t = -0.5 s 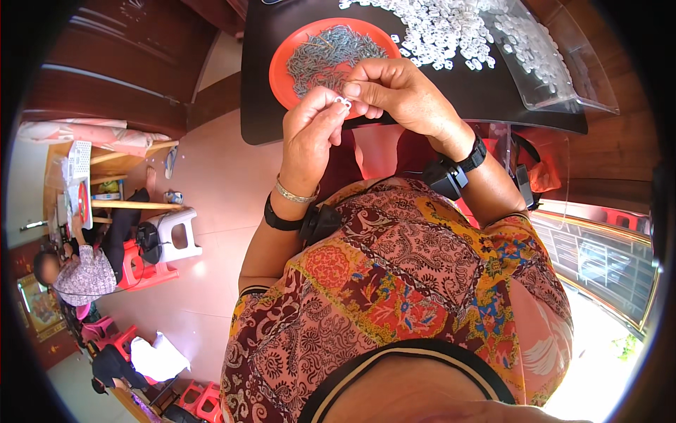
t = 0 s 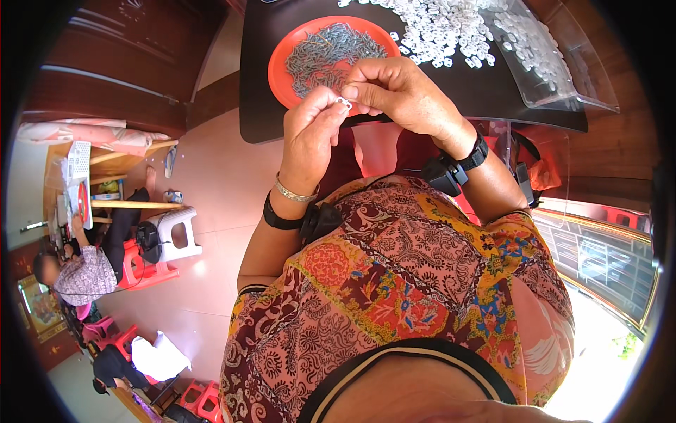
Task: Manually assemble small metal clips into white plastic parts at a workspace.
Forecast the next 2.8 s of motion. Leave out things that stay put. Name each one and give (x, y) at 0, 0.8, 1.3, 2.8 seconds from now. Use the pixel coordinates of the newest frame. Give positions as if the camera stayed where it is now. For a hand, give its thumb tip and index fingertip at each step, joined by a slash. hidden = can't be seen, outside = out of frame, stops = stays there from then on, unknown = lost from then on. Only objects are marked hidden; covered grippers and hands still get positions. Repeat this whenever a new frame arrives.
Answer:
small white plastic part: (344, 103) (348, 101) (338, 87) (319, 88)
left hand: (341, 104)/(341, 119) (345, 104)/(346, 117) (333, 90)/(336, 101) (316, 88)/(322, 101)
right hand: (345, 90)/(353, 102) (348, 89)/(352, 104) (341, 79)/(344, 89) (469, 47)/(467, 46)

